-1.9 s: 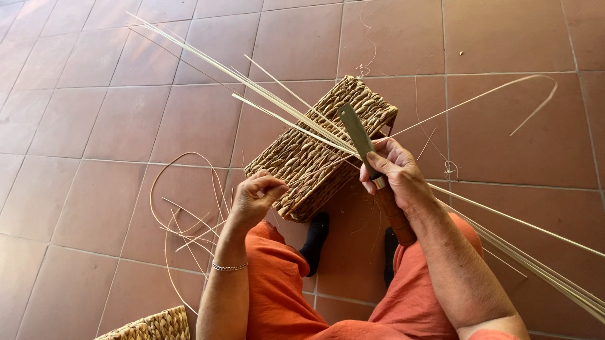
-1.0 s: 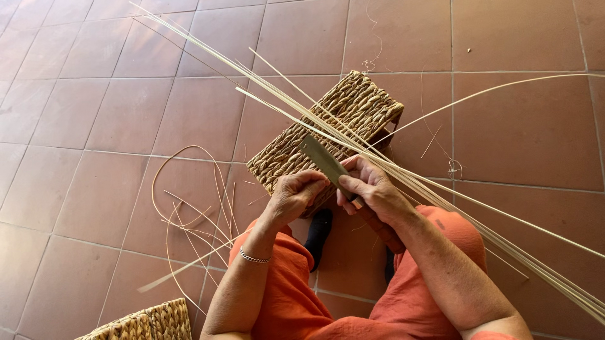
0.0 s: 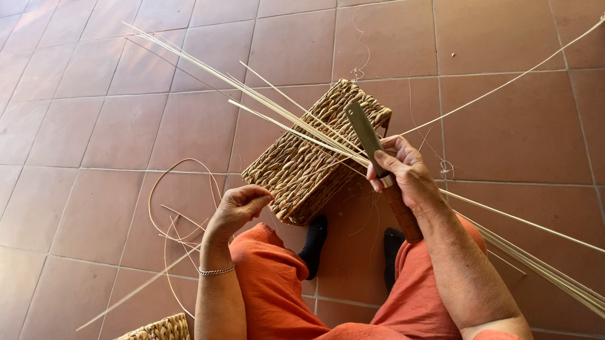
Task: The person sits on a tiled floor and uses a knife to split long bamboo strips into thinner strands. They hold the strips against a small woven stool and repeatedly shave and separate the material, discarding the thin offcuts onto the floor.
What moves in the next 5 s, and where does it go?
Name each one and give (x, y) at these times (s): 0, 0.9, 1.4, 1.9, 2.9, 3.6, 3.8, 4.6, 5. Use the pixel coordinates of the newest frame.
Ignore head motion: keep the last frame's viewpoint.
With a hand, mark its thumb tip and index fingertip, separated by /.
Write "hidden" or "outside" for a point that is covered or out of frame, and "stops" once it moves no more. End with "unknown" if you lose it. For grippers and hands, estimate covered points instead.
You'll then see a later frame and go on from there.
knife with wooden handle: (382, 171) (371, 178) (390, 172) (352, 195) (392, 171) (352, 197) (355, 197) (399, 171) (439, 154)
thin bamboo strip: (326, 167) (330, 172) (322, 173) (330, 179) (314, 178) (324, 187) (323, 187) (301, 191) (274, 190)
left hand: (271, 198)/(275, 196) (296, 194)/(300, 189) (282, 196)/(285, 187) (322, 188)/(326, 182) (279, 192)/(285, 188) (325, 191)/(326, 182) (326, 189)/(329, 184) (297, 194)/(302, 191) (273, 189)/(278, 186)
right hand: (376, 151)/(376, 150) (365, 159)/(363, 158) (386, 151)/(385, 149) (347, 174)/(347, 173) (388, 149)/(387, 146) (346, 177)/(344, 177) (349, 174)/(347, 176) (399, 147)/(399, 145) (446, 131)/(443, 128)

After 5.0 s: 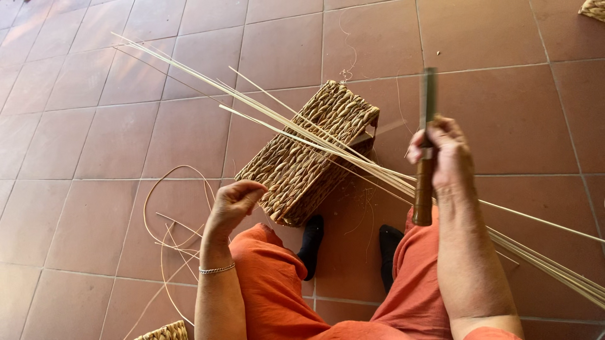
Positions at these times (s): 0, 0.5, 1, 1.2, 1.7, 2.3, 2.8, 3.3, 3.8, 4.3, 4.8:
knife with wooden handle: (426, 147) (344, 198) (373, 167) (361, 177) (341, 189) (374, 166) (337, 197) (370, 172) (390, 159) (415, 143) (355, 176)
thin bamboo strip: (267, 190) (306, 182) (297, 179) (297, 183) (309, 182) (296, 187) (303, 190) (295, 194) (275, 190) (269, 180) (297, 179)
left hand: (266, 190)/(270, 186) (302, 182)/(309, 183) (286, 189)/(291, 183) (290, 191)/(295, 187) (304, 192)/(309, 188) (283, 194)/(288, 191) (309, 189)/(315, 185) (292, 194)/(298, 192) (271, 196)/(278, 194) (268, 181)/(274, 179) (294, 185)/(296, 181)
right hand: (431, 124)/(428, 122) (335, 181)/(325, 160) (367, 147)/(360, 139) (352, 160)/(343, 146) (333, 172)/(328, 172) (368, 145)/(365, 143) (331, 179)/(327, 179) (364, 151)/(361, 147) (387, 138)/(384, 137) (417, 122)/(412, 117) (351, 154)/(340, 145)

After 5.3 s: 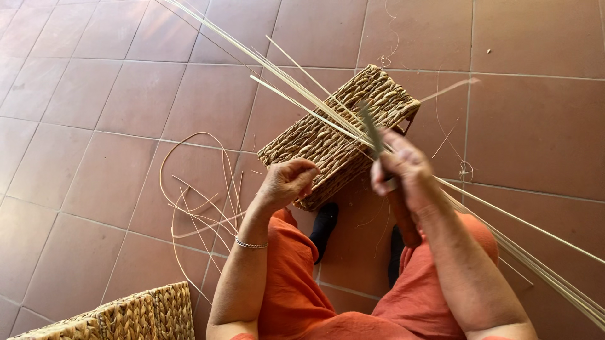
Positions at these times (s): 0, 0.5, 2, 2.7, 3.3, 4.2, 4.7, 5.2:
knife with wooden handle: (389, 176) (368, 188) (465, 148) (361, 194) (429, 164) (422, 159) (424, 177) (426, 195)
thin bamboo strip: (321, 165) (342, 169) (272, 159) (340, 169) (360, 160) outside outside (209, 335)
left hand: (314, 173)/(319, 171) (333, 178)/(338, 176) (264, 168)/(269, 165) (332, 173)/(338, 174) (312, 180)/(316, 182) outside outside (238, 276)/(242, 271)
right hand: (386, 150)/(379, 129) (362, 168)/(356, 164) (474, 123)/(468, 108) (355, 174)/(349, 169) (432, 142)/(429, 138) (417, 141)/(412, 152) unknown

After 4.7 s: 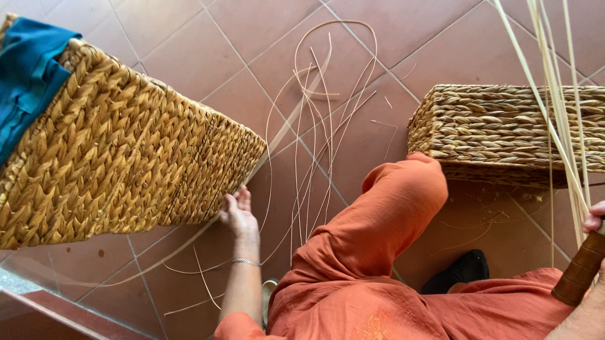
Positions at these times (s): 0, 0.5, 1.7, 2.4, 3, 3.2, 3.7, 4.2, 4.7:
knife with wooden handle: outside (592, 262) (597, 225) outside outside outside (546, 255) (567, 237) (568, 215)
thin bamboo strip: (225, 210) (267, 196) hidden hidden hidden hidden hidden hidden hidden
loose bunch of curled bamboo strands: (320, 123) (320, 123) (315, 141) (308, 155) (370, 101) stops
left hand: (224, 187)/(233, 191) (319, 174)/(321, 173) (322, 147)/(322, 138) (263, 249)/(263, 246) (526, 118)/(568, 114) (565, 120)/outside outside (550, 42)/(559, 43) (546, 170)/(556, 166)

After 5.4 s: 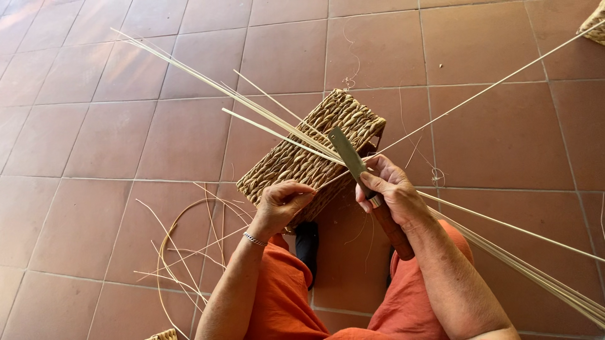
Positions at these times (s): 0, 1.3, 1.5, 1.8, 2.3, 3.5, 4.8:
knife with wooden handle: (371, 193) (375, 189) (375, 191) (390, 184) (385, 190) (400, 189) (413, 189)
thin bamboo strip: (373, 156) (370, 161) (362, 169) (355, 169) (350, 173) (299, 201) (249, 222)
left hand: (311, 197)/(314, 191) (304, 201)/(308, 197) (299, 204)/(303, 200) (287, 206)/(291, 201) (284, 204)/(288, 196) (295, 206)/(297, 204) (309, 190)/(310, 188)
right hand: (363, 174)/(359, 170) (369, 170)/(370, 167) (371, 171)/(371, 167) (385, 164)/(385, 161) (379, 170)/(380, 168) (396, 168)/(397, 166) (415, 165)/(409, 162)

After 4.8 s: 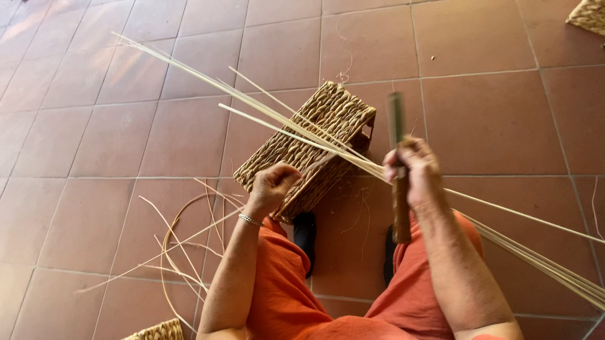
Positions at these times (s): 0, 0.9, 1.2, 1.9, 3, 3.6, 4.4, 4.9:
knife with wooden handle: (400, 170) (367, 196) (391, 196) (355, 219) (349, 214) stops
thin bamboo strip: (244, 207) (259, 203) (245, 209) (205, 227) (200, 210) stops
left hand: (301, 175)/(302, 173) (315, 179)/(316, 177) (307, 181)/(310, 178) (322, 182)/(324, 178) (318, 189)/(318, 187) stops
right hand: (401, 147)/(395, 145) (360, 175)/(355, 163) (387, 159)/(374, 144) (345, 193)/(329, 172) (350, 195)/(326, 185) stops

